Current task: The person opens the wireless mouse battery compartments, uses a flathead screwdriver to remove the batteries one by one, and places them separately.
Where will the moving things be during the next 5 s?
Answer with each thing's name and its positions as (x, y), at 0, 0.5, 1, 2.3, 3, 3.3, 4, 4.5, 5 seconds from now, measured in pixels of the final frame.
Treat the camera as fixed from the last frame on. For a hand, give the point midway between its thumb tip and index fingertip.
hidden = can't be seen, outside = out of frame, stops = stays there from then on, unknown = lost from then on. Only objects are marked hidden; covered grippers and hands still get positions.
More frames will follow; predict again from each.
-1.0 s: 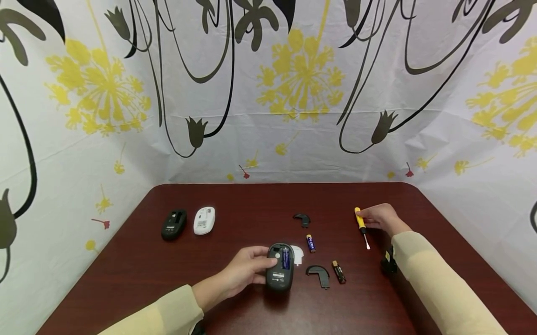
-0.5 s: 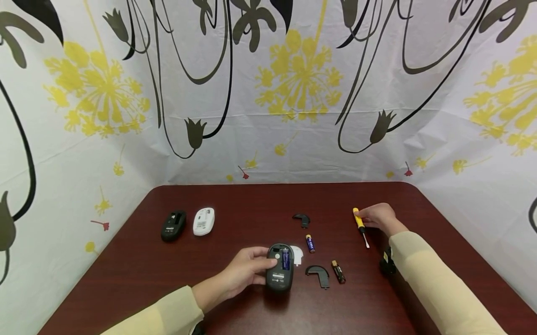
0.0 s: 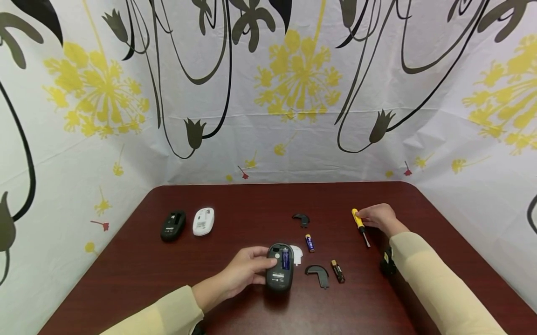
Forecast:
right hand: (363, 215) (364, 215) (364, 207) (310, 221) (296, 245) (294, 251) (295, 258) (293, 261) (293, 255)

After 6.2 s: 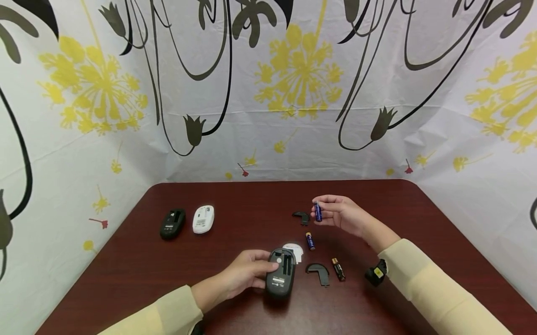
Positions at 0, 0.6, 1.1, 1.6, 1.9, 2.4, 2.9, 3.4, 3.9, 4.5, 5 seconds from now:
dark gray wireless mouse: (280, 273) (280, 273) (279, 272) (279, 272) (279, 272) (278, 272) (275, 265) (262, 252) (255, 254) stops
blue AA battery: (318, 211) (327, 217) (328, 224) (329, 227) stops
left hand: (284, 264) (283, 264) (283, 264) (283, 263) (283, 263) (283, 263) (278, 257) (264, 245) (257, 246) (254, 246) (252, 245)
right hand: (320, 203) (332, 208) (332, 215) (333, 220) stops

